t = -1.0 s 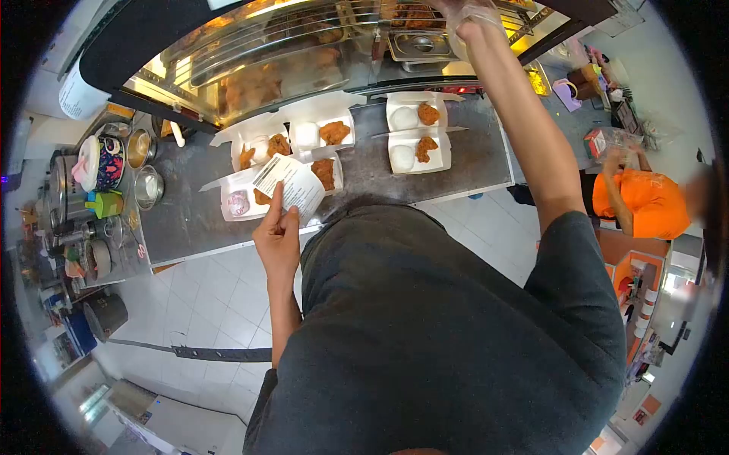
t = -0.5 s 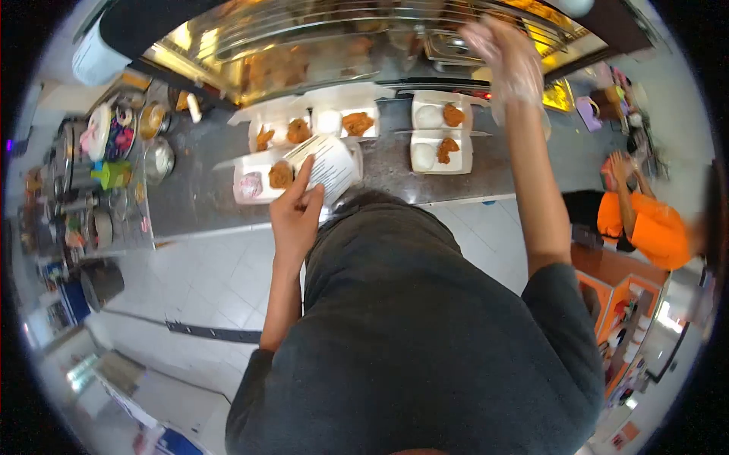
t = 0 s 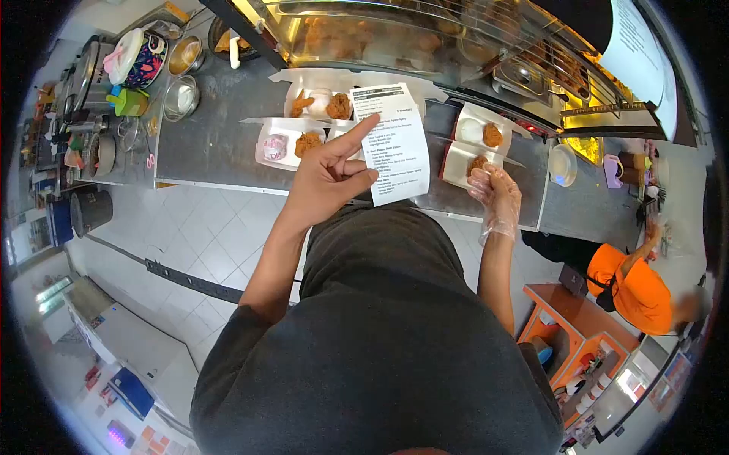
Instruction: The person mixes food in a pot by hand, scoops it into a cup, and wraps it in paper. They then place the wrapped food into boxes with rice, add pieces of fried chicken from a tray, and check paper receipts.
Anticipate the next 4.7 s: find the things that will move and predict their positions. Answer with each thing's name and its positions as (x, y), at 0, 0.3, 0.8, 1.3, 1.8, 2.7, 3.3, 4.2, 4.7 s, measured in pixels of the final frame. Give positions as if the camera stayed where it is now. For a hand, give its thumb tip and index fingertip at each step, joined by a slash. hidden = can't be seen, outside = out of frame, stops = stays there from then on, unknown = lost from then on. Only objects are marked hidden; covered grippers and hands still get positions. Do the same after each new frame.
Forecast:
printed paper receipt: (392, 143) (379, 132) (346, 120) (344, 113) (340, 111) (327, 95) hidden hidden hidden
white box with chicken and pink wrapped rice: (289, 146) (289, 146) (289, 146) (289, 146) (289, 146) (289, 146) (289, 146) (289, 146) (308, 147)
white box with rice and fried chicken: (391, 111) (391, 111) (391, 111) (391, 111) (391, 111) (391, 111) (391, 111) (391, 111) (420, 122)
left hand: (373, 179)/(377, 119) (357, 170)/(366, 106) (319, 157)/(334, 96) (315, 146)/(334, 87) (314, 139)/(329, 86) (311, 95)/(340, 85) (317, 98)/(327, 96) (224, 143)/(225, 135) (286, 123)/(288, 119)
right hand: (495, 170)/(487, 166) (480, 162)/(472, 158) (447, 153)/(439, 148) (449, 154)/(440, 151) (448, 153)/(439, 151) (464, 176)/(457, 172) (448, 160)/(440, 157) (419, 141)/(420, 143) (435, 149)/(428, 150)

